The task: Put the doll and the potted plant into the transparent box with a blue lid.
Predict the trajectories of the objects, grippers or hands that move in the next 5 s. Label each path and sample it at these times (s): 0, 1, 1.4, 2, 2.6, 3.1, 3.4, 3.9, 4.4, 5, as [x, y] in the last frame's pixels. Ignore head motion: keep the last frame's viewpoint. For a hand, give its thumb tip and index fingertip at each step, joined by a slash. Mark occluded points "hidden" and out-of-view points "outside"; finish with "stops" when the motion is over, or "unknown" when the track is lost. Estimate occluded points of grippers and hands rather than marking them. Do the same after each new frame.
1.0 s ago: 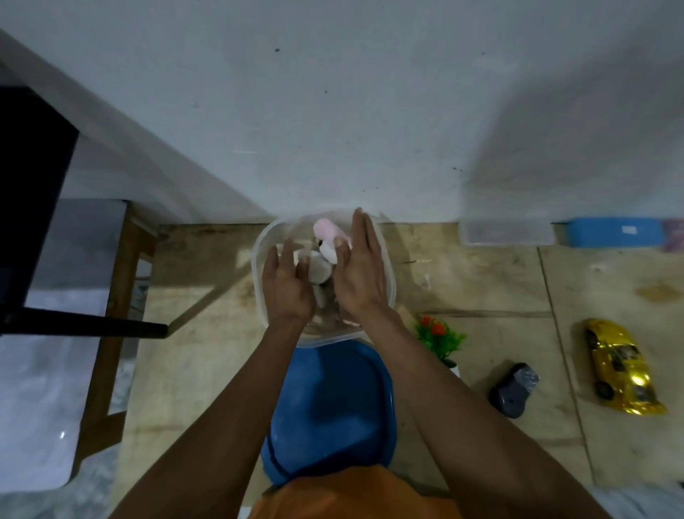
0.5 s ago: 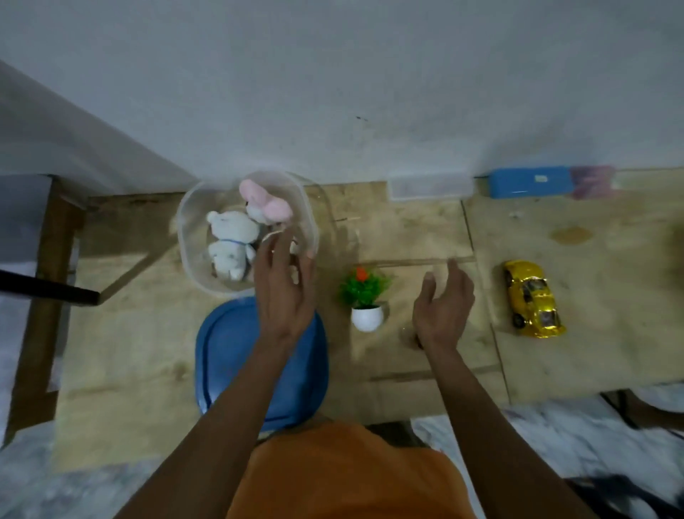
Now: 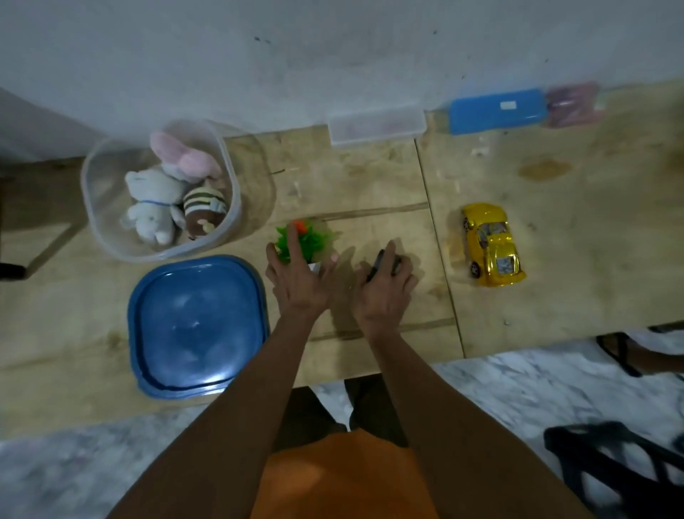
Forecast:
small potted plant in white pot: [305, 248] [96, 186] [125, 184] [108, 186] [108, 186] [108, 186] hidden hidden hidden hidden
small black and grey gadget: [383, 265] [162, 170] [155, 213] [169, 209] [169, 209] [169, 209] hidden hidden hidden hidden
blue square lid: [198, 325] [198, 325] [198, 325] [198, 325] [196, 329] [179, 322] [136, 207] [163, 189] [166, 190] [169, 183]
left hand: [335, 251]/[289, 221] [105, 187]/[57, 169] [123, 191]/[104, 167] [105, 179]/[92, 151] [130, 315]/[115, 308] [122, 308]/[85, 290] [98, 201]/[36, 178] [125, 179]/[84, 167] [145, 187]/[84, 171] [156, 179]/[104, 157]
right hand: [366, 263]/[395, 244] [156, 174]/[169, 141] [163, 163]/[176, 133] [161, 175]/[174, 140] [239, 292]/[256, 270] [222, 285]/[245, 256] [175, 169]/[207, 142] [190, 161]/[221, 134] [194, 164]/[223, 136] [184, 165]/[218, 128]

